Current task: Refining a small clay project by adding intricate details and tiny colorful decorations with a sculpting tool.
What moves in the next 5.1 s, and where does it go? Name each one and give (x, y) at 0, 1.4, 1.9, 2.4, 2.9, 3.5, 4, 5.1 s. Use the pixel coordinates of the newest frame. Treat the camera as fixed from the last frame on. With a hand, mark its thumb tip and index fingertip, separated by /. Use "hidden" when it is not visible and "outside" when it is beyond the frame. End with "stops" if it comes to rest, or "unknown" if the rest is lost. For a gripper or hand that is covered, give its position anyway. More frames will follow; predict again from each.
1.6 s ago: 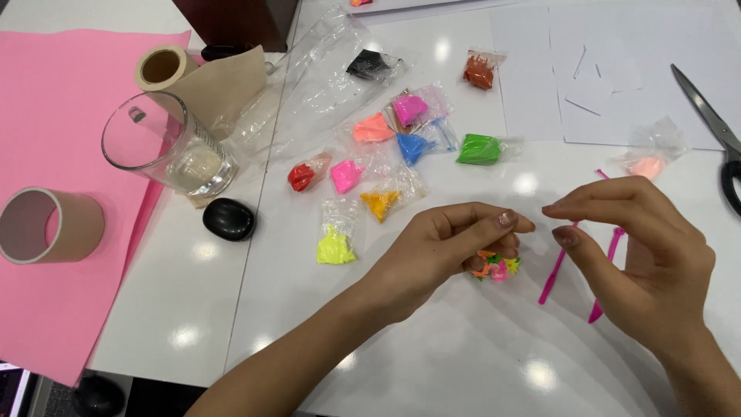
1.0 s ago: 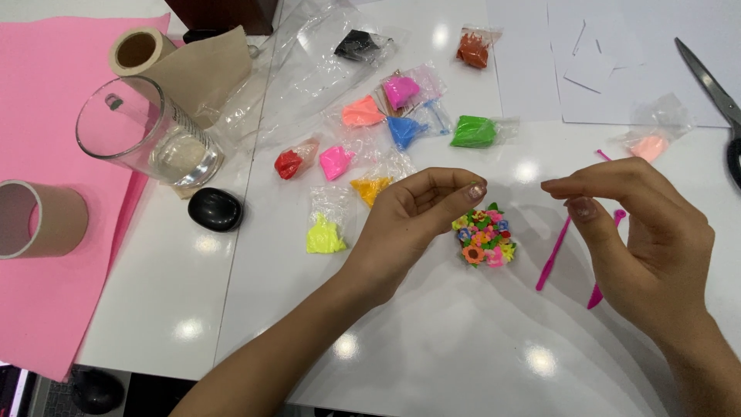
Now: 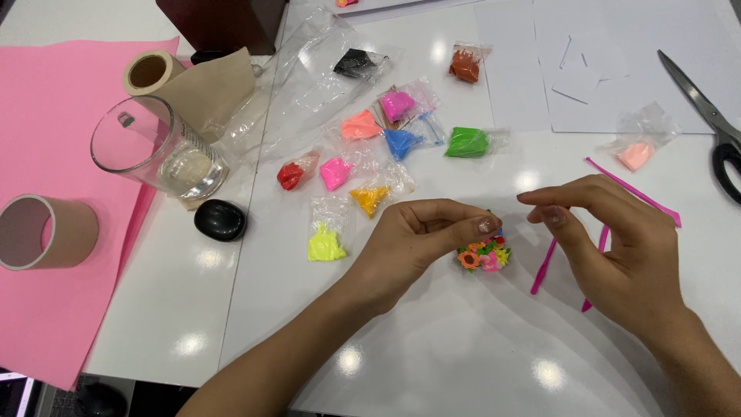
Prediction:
small green clay leaf: hidden (512, 245) (517, 276) (524, 288) (524, 287) (516, 288) (520, 292) (528, 299)
pink plastic sculpting knife: (599, 257) (599, 257) (600, 272) (614, 259) (671, 293) (691, 328) (642, 362) (624, 316)
left hand: (486, 226)/(495, 221) (513, 277)/(520, 244) (523, 291)/(521, 267) (533, 306)/(532, 281) (525, 304)/(531, 282) (522, 294)/(519, 289) (524, 300)/(523, 292) (535, 316)/(534, 297)
right hand: (549, 205)/(528, 199) (652, 251)/(630, 236) (627, 233)/(650, 269) (620, 253)/(623, 253) (617, 290)/(588, 289) (697, 334)/(664, 303) (655, 357)/(635, 334) (651, 316)/(618, 310)

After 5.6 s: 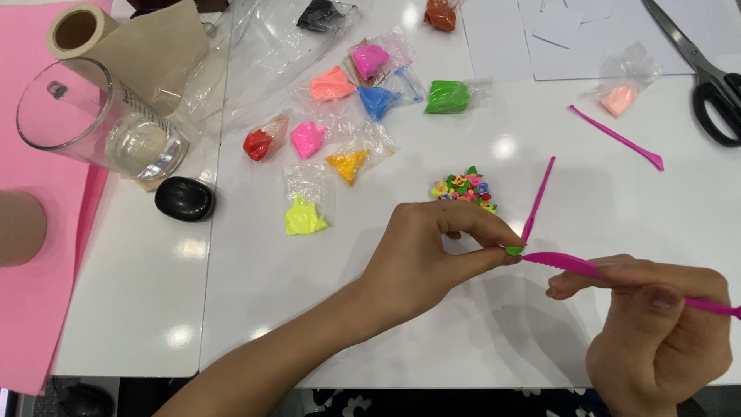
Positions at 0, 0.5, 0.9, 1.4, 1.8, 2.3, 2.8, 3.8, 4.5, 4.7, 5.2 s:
pink plastic sculpting knife: (634, 285) (613, 282) (632, 281) (619, 280) (626, 278) (630, 280) (640, 277) (617, 310) (619, 315) (620, 315) (631, 318)
left hand: (511, 255)/(519, 245) (514, 259)/(521, 248) (517, 256)/(520, 248) (518, 256)/(520, 246) (519, 256)/(522, 248) (522, 257)/(524, 247) (521, 256)/(524, 245) (519, 255)/(519, 250) (522, 258)/(522, 250) stops
right hand: (668, 282)/(615, 270) (623, 277)/(591, 264) (651, 278)/(612, 270) (633, 276)/(597, 265) (646, 269)/(611, 264) (656, 273)/(612, 267) (666, 266)/(620, 264) (646, 306)/(559, 298) (647, 313)/(574, 300) (649, 312)/(573, 299) (661, 319)/(607, 293)

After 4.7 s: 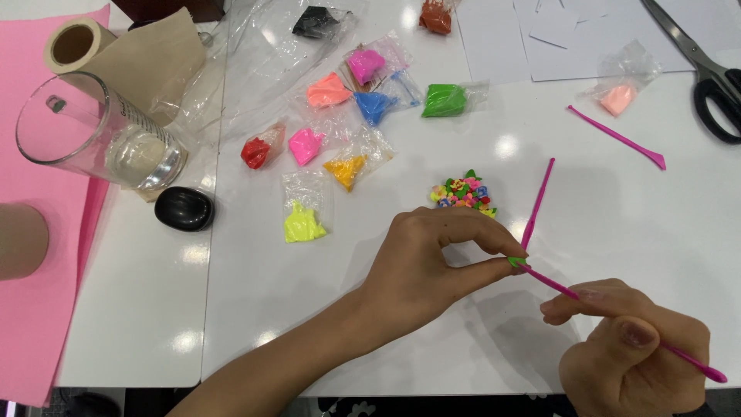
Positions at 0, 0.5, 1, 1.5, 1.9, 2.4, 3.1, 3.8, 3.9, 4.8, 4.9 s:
small green clay leaf: (516, 262) (519, 264) (520, 264) (521, 264) (523, 265) (533, 264) stops
pink plastic sculpting knife: (621, 322) (631, 325) (626, 326) (629, 327) (638, 326) (650, 285) (633, 273) (625, 276) (625, 277) (626, 281) (628, 282)
left hand: (519, 265)/(519, 257) (521, 269)/(523, 258) (525, 269)/(524, 258) (529, 271)/(527, 259) (526, 271)/(526, 262) (532, 272)/(539, 260) stops
right hand: (649, 320)/(573, 305) (661, 327)/(607, 298) (656, 330)/(584, 304) (663, 331)/(586, 305) (670, 330)/(623, 299) (696, 269)/(636, 277) (677, 251)/(616, 272) (665, 260)/(606, 271) (666, 263)/(606, 271) (669, 268)/(606, 276) (669, 271)/(607, 276)

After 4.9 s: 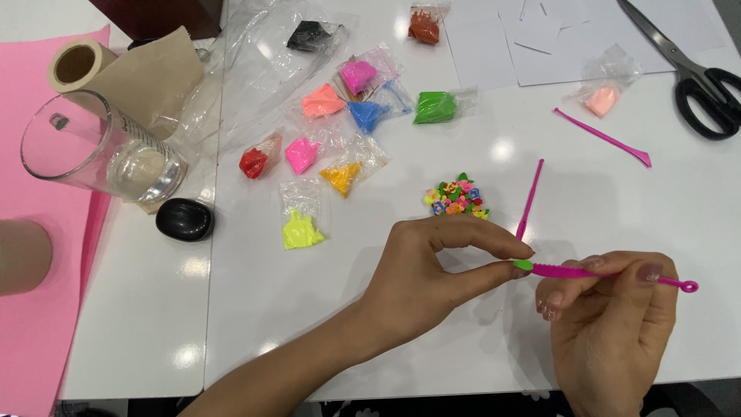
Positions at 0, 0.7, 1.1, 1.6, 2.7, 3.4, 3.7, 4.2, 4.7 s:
small green clay leaf: (522, 265) (565, 270) (572, 279) (558, 278) (589, 254) (604, 286) (602, 293) stops
pink plastic sculpting knife: (614, 275) (631, 265) (628, 272) (613, 267) (663, 249) (701, 300) stops
colorful clay flower arrangement: (456, 202) (456, 202) (469, 208) (471, 226) (532, 209) (587, 215) (600, 229) (618, 239) (618, 244)
left hand: (517, 269)/(527, 254) (431, 206)/(478, 177) (463, 227)/(503, 179) (462, 243)/(461, 205) (507, 212)/(508, 167) (576, 282)/(580, 210) (567, 282)/(590, 222) (568, 291)/(600, 230) (574, 301)/(602, 244)
right hand: (651, 262)/(594, 270) (661, 242)/(621, 269) (648, 244)/(624, 275) (633, 242)/(606, 270) (699, 222)/(655, 247) outside/(713, 303) outside/(710, 306) outside/(698, 301) outside/(701, 303)

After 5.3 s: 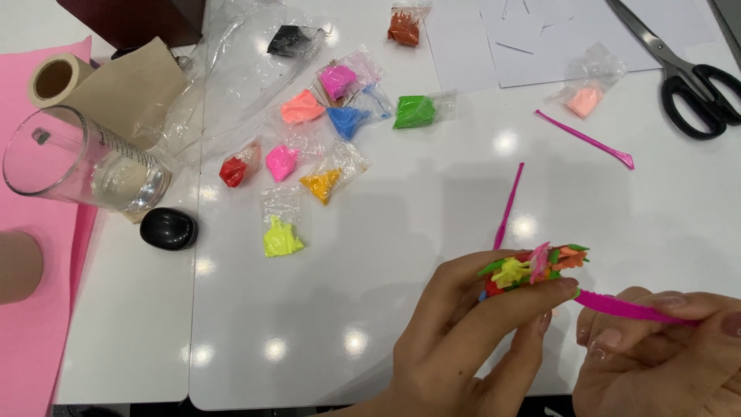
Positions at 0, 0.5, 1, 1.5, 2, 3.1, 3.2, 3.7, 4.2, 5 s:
small green clay leaf: (574, 293) (563, 285) (535, 281) (564, 314) (569, 317) (583, 344) (585, 348) (579, 333) (581, 303) (554, 292)
pink plastic sculpting knife: (671, 319) (669, 316) (677, 330) (685, 306) (678, 307) (685, 325) (687, 326) (718, 331) (697, 333) (693, 331)
colorful clay flower arrangement: (533, 279) (519, 270) (505, 260) (535, 287) (538, 289) (548, 304) (550, 307) (538, 296) (530, 277) (509, 266)
left hand: (528, 300)/(561, 287) (535, 308)/(540, 266) (510, 268)/(513, 257) (547, 300)/(549, 285) (548, 303)/(550, 285) (570, 330)/(566, 311) (568, 331)/(565, 313) (562, 320)/(559, 296) (568, 338)/(555, 266) (546, 325)/(536, 265)
right hand: (737, 314)/(664, 314) outside/(661, 314) (739, 338)/(684, 325) outside/(686, 302) outside/(677, 304) outside/(683, 322) (739, 291)/(694, 325) outside/(722, 328) (730, 337)/(704, 330) outside/(699, 325)

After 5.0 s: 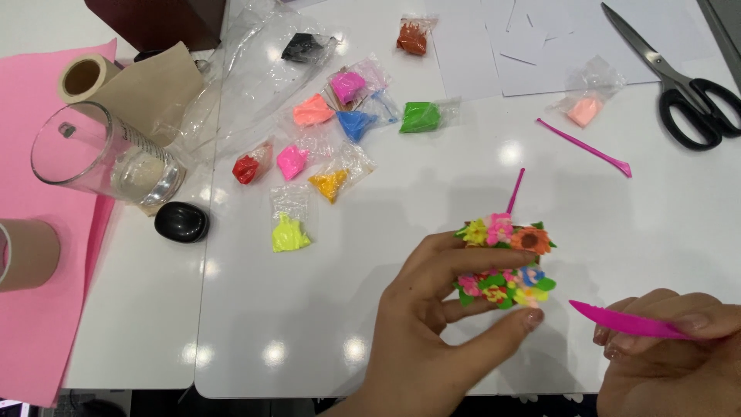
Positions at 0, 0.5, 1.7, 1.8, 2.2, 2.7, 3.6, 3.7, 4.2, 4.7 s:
pink plastic sculpting knife: (683, 332) (648, 300) (527, 132) (509, 127) (499, 147) (504, 145) (515, 155) stops
colorful clay flower arrangement: (505, 262) (427, 216) (420, 218) stops
bag of green clay: (421, 117) (421, 117) (421, 117) (421, 117) (421, 117) (416, 123) (432, 132) (436, 127) (466, 112) (476, 125)
left hand: (538, 314)/(529, 259) (441, 258)/(448, 216) (450, 143)/(449, 83) (453, 140)/(455, 91) (453, 141)/(461, 91) (435, 165)/(461, 104) (462, 160)/(469, 111) (465, 149)/(474, 109) (484, 138)/(500, 62) (490, 149)/(519, 47)
right hand: (728, 317)/(688, 326) (702, 286)/(647, 297) (504, 130)/(530, 152) (491, 129)/(519, 143) (486, 134)/(508, 140) (488, 134)/(487, 126) (482, 139)/(466, 134) (483, 141)/(463, 137) (501, 124)/(503, 109) (504, 129)/(502, 117)

